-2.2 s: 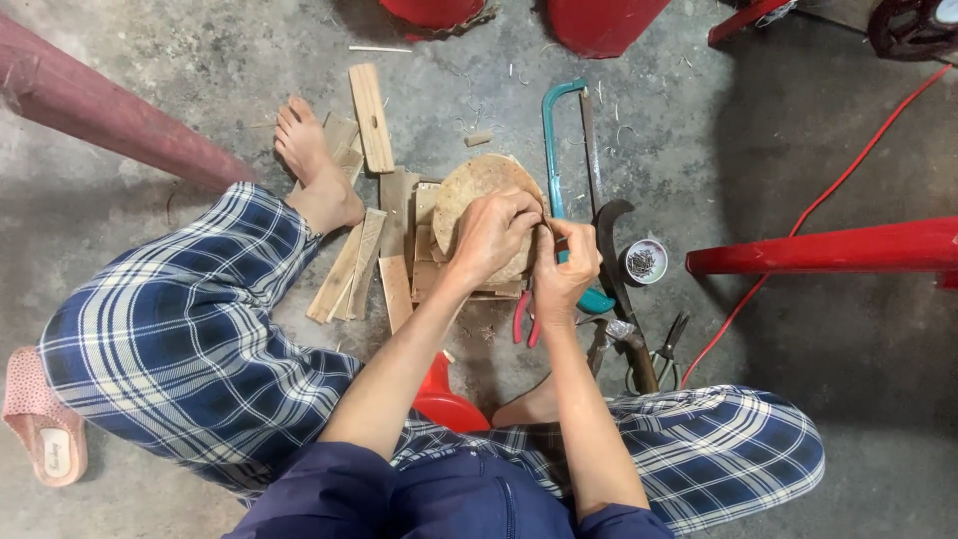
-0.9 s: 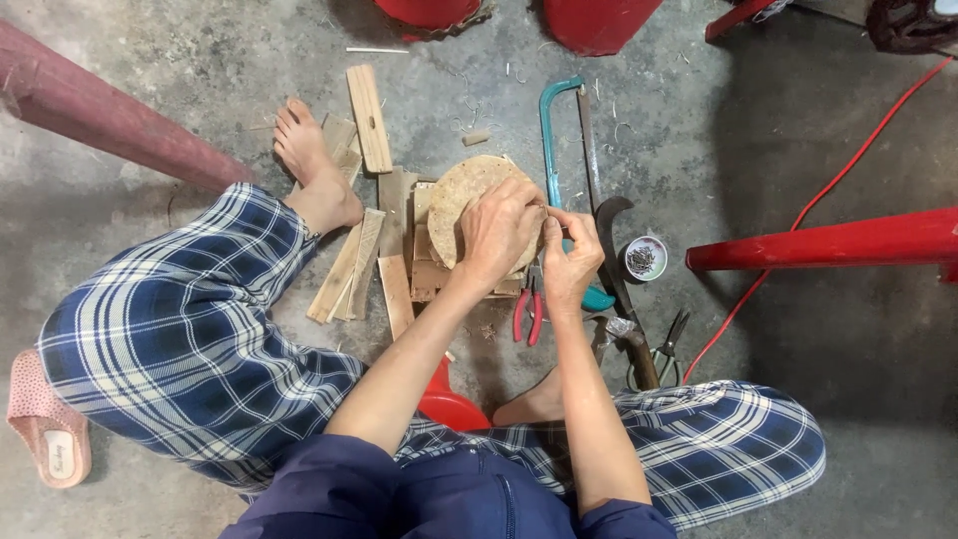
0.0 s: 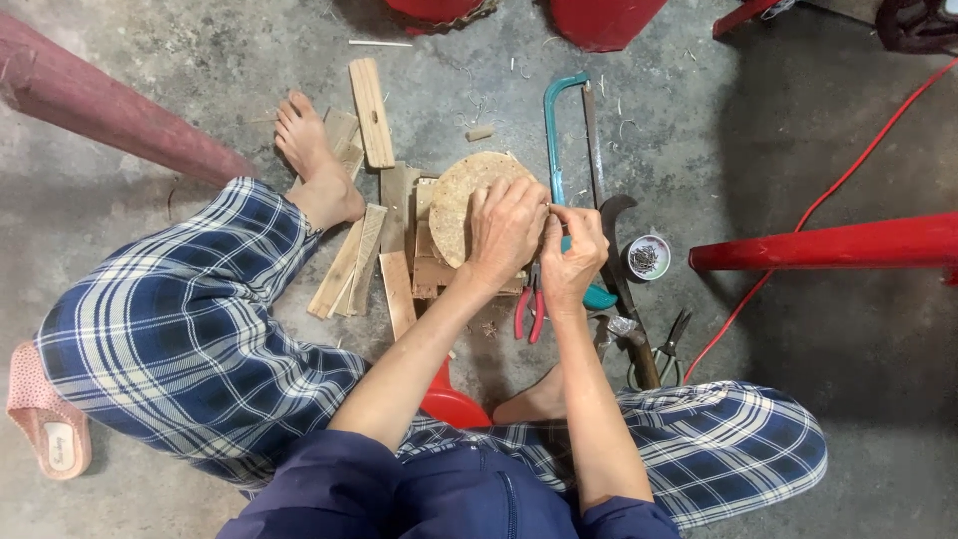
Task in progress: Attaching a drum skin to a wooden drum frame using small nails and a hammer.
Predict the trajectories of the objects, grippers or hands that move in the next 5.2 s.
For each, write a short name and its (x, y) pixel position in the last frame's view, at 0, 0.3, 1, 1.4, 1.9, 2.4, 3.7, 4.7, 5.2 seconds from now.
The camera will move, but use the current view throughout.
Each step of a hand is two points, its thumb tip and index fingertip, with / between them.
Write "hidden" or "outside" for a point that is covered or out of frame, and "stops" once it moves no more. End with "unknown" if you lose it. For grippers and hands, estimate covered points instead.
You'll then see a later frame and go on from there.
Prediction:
claw hammer with dark handle: (602, 340) (602, 340) (594, 359) (591, 365) (595, 348) (598, 253) (621, 240) (605, 239) (594, 243)
right hand: (550, 213)/(545, 206) (546, 213)/(545, 207) (589, 218)/(587, 211) (579, 343)/(596, 350) (592, 337)/(610, 332) (577, 252)/(597, 247) (613, 227)/(618, 244) (581, 235)/(604, 240) (581, 237)/(601, 240)

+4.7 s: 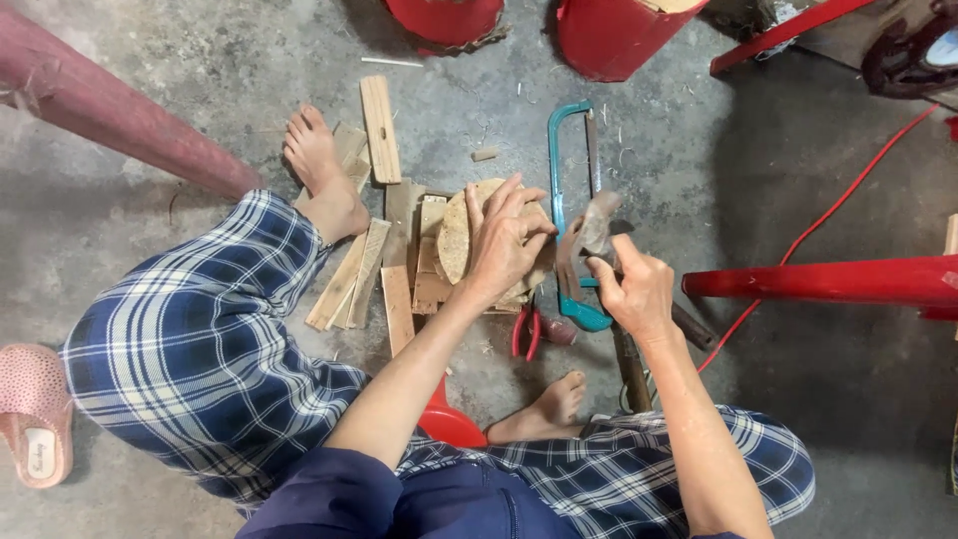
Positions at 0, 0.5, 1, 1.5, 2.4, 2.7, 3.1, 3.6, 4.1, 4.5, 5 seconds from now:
claw hammer with dark handle: (611, 266) (598, 270) (606, 270) (613, 258) (610, 257) (602, 260) (601, 258) (591, 254) (619, 250) (628, 254) (618, 255)
right hand: (586, 260)/(608, 267) (585, 262)/(604, 266) (587, 259)/(602, 269) (595, 251)/(610, 258) (597, 253)/(604, 265) (589, 254)/(602, 266) (581, 256)/(599, 265) (573, 257)/(591, 267) (608, 244)/(613, 263) (615, 247)/(620, 269) (601, 251)/(611, 265)

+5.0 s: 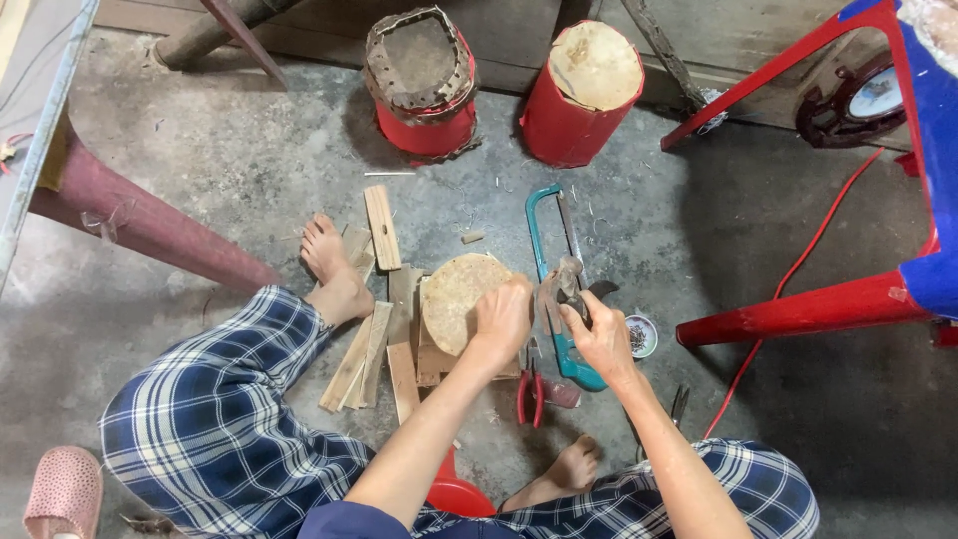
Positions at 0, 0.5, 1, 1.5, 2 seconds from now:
small wooden drum with tan skin: (465, 305) (476, 304) (485, 306) (486, 305) (492, 294)
claw hammer with dark handle: (576, 308) (579, 309) (587, 304) (590, 301) (574, 341)
left hand: (524, 290)/(523, 299) (536, 288)/(522, 297) (540, 316)/(538, 287) (489, 307)/(452, 265) (458, 289)/(450, 254)
right hand: (560, 306)/(572, 319) (561, 310)/(579, 323) (570, 303)/(581, 310) (574, 299)/(581, 306) (549, 309)/(552, 310)

